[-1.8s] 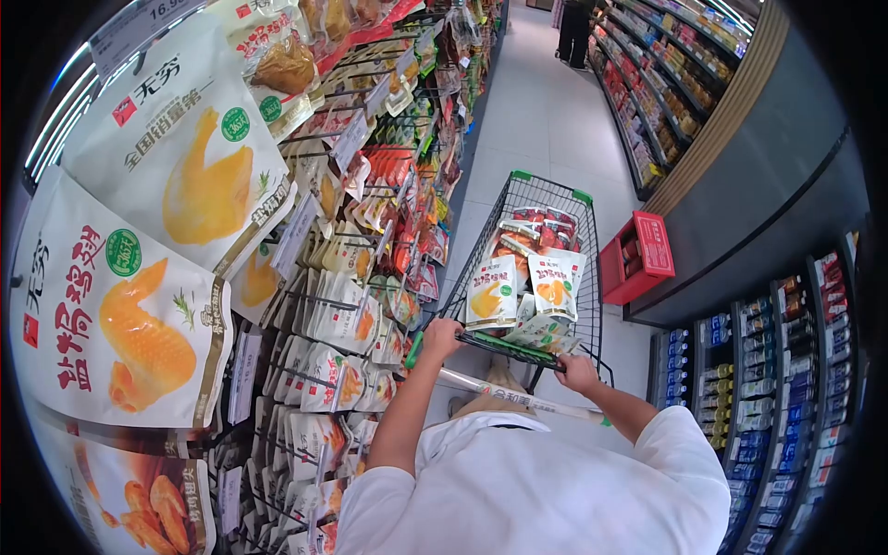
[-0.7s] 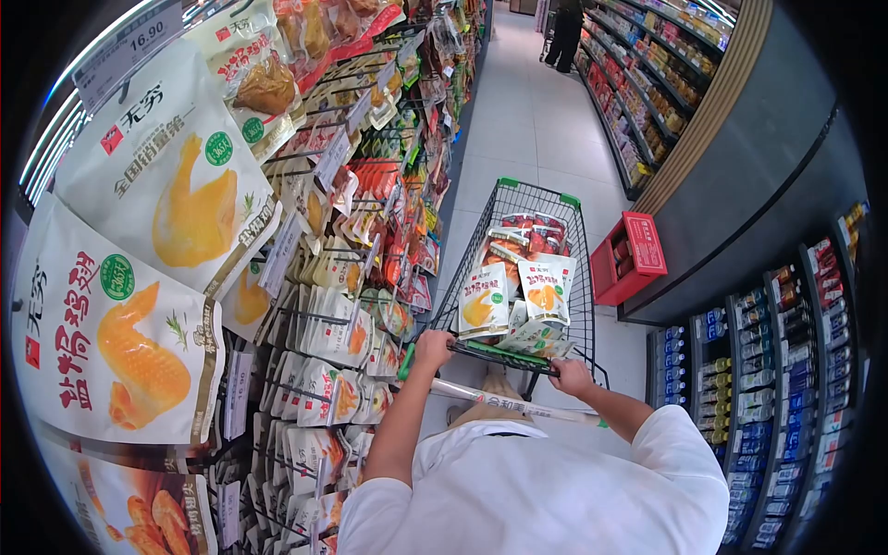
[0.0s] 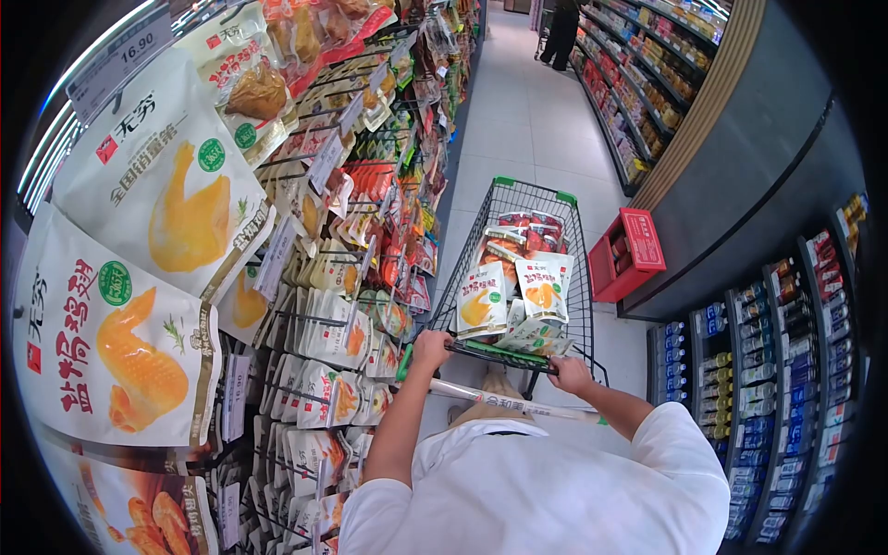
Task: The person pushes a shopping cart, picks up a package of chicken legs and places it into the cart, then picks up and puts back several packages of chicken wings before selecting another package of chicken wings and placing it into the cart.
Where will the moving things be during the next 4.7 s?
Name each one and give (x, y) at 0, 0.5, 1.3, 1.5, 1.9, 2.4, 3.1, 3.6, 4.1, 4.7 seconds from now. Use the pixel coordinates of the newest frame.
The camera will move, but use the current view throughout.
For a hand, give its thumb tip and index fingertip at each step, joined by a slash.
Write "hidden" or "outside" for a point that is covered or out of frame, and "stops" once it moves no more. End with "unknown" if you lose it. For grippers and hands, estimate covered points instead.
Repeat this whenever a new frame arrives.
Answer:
left hand: (451, 352)/(450, 343) (452, 352)/(451, 343) (453, 354)/(451, 346) (452, 354)/(451, 345) (451, 353)/(451, 344) (449, 352)/(450, 343) (319, 261)/(305, 256) (326, 233)/(292, 232) (322, 235)/(304, 238) (319, 227)/(312, 231)

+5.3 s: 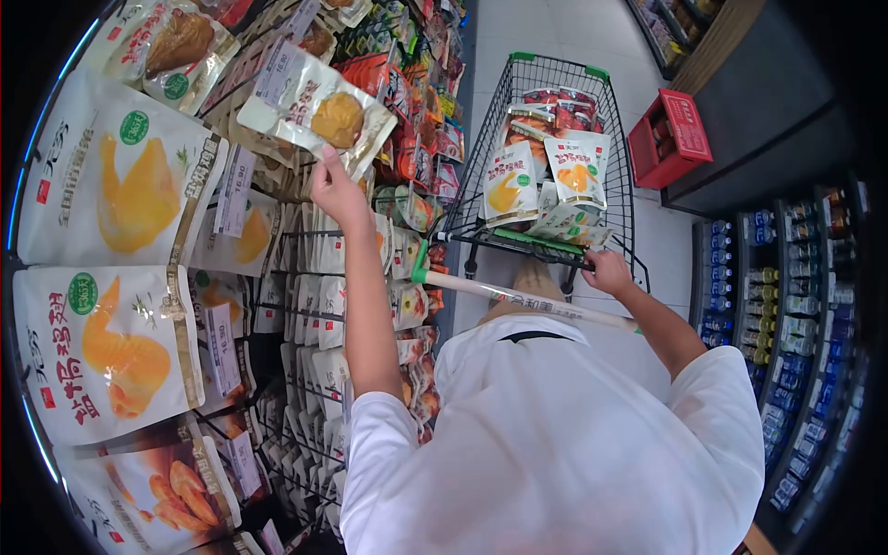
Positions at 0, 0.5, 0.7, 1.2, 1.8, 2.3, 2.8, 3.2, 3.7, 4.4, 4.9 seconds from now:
wire shopping cart with green trim: (547, 165) (546, 166) (546, 165) (547, 163) (538, 164) (534, 165) (529, 177) (528, 176) (530, 176) (530, 172) (543, 167)
cream chicken leg package with clear window: (318, 110) (430, 139) (462, 167) (481, 181) (372, 138) (323, 125) (312, 120) (305, 123) (314, 120) (348, 137) (498, 174)
left hand: (328, 150)/(345, 152) (421, 171)/(433, 172) (452, 188)/(458, 199) (467, 200)/(471, 211) (371, 177)/(384, 183) (313, 174)/(318, 174) (305, 168)/(307, 165) (298, 171)/(303, 169) (307, 165)/(313, 165) (345, 179)/(351, 179) (480, 189)/(477, 189)

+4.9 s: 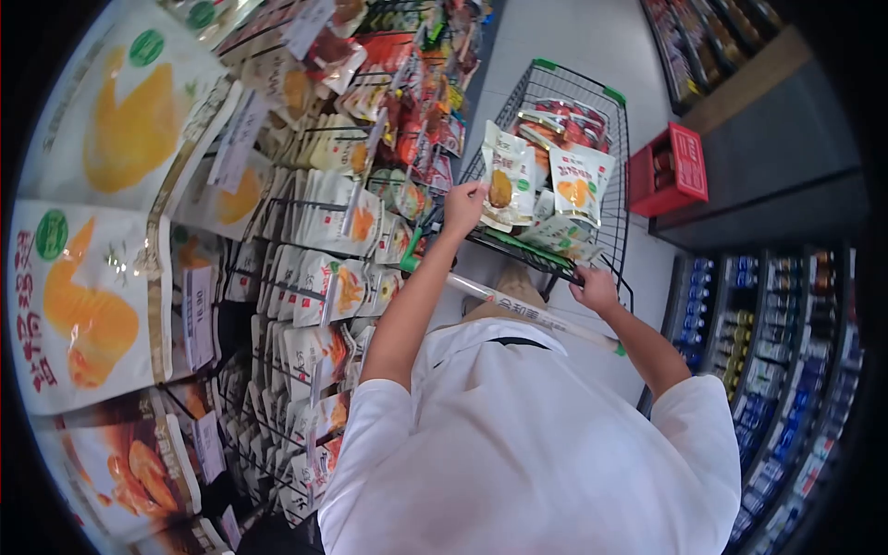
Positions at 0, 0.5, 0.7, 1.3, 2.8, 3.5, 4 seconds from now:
cream chicken leg package with clear window: (505, 175) (504, 197) (503, 201) (500, 205) (500, 200) (497, 201) (482, 206)
left hand: (486, 186)/(482, 186) (493, 210)/(497, 203) (492, 212)/(493, 204) (493, 215)/(494, 205) (511, 220)/(510, 215) (517, 222)/(517, 218) (518, 239)/(514, 240)
right hand: (575, 284)/(580, 280) (576, 285)/(581, 279) (579, 286)/(583, 280) (579, 288)/(584, 282) (576, 290)/(581, 284) (572, 290)/(581, 284) (528, 212)/(534, 210)

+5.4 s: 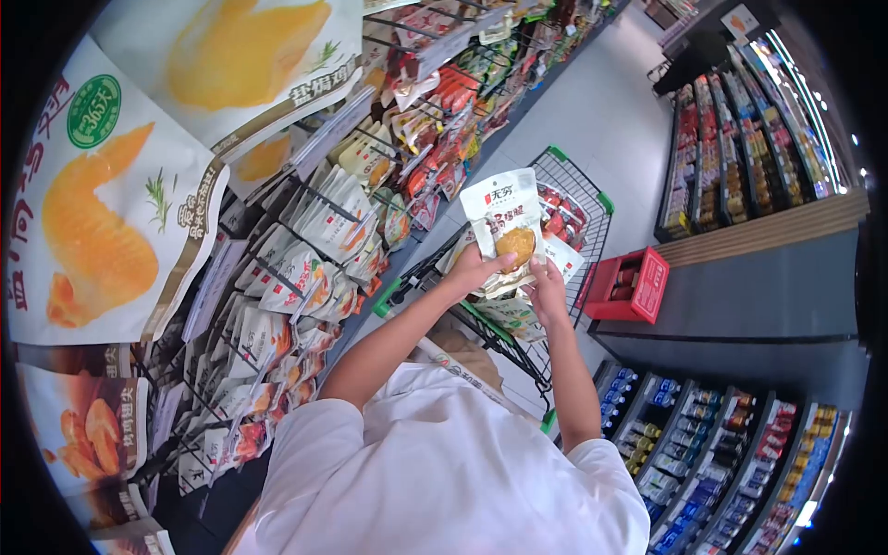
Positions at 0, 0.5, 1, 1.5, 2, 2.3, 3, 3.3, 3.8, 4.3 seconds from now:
wire shopping cart with green trim: (534, 264) (534, 264) (534, 264) (534, 264) (534, 264) (534, 264) (573, 238) (581, 225) (609, 191) (634, 158)
cream chicken leg package with clear window: (506, 230) (444, 155) (426, 123) (416, 111) (390, 82) (389, 87) (389, 87) (389, 87) (389, 87) hidden
left hand: (513, 256)/(510, 238) (428, 122)/(409, 108) (417, 75)/(407, 68) (411, 65)/(403, 58) (386, 89)/(365, 85) (434, 226)/(412, 208) (498, 269)/(502, 254) (510, 240)/(515, 230) (558, 174)/(560, 169) (598, 118)/(594, 104)
right hand: (535, 258)/(531, 252) (501, 173)/(492, 172) (486, 141)/(474, 134) (474, 132)/(463, 126) (477, 139)/(482, 133) (493, 252)/(490, 254) (566, 365)/(573, 357) (578, 340)/(586, 333) (612, 270)/(620, 268) (632, 205)/(639, 207)

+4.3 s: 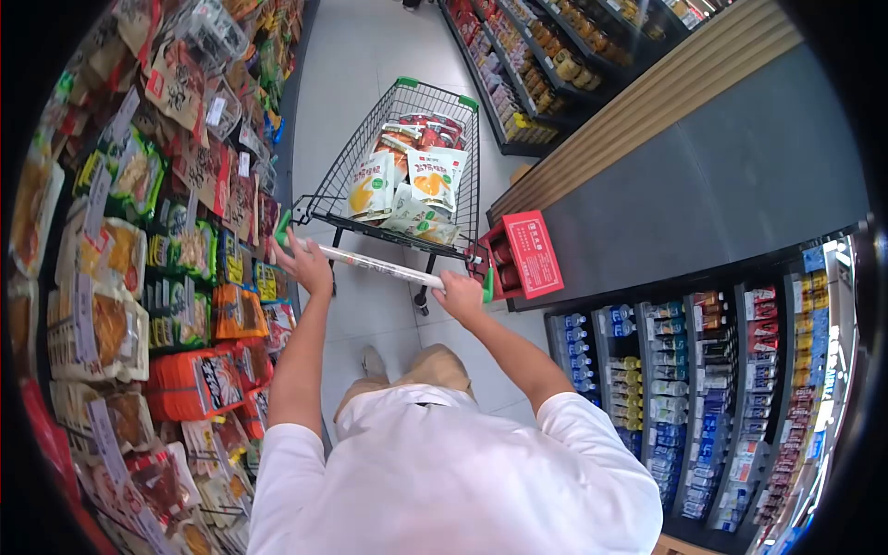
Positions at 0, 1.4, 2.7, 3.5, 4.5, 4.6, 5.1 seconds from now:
wire shopping cart with green trim: (409, 169) (416, 104) (420, 106) (418, 157) (447, 273) (450, 286) (432, 320)
left hand: (309, 240)/(289, 228) (368, 391)/(372, 398) (411, 422)/(409, 419) (408, 458)/(405, 453) (375, 373)/(358, 364) (375, 378)/(359, 370) (373, 422)/(356, 416)
right hand: (437, 290)/(447, 284) (503, 166)/(503, 162) (459, 187)/(447, 170) (416, 251)/(400, 246) (459, 386)/(444, 379) (472, 393)/(468, 373) (477, 387)/(480, 377)

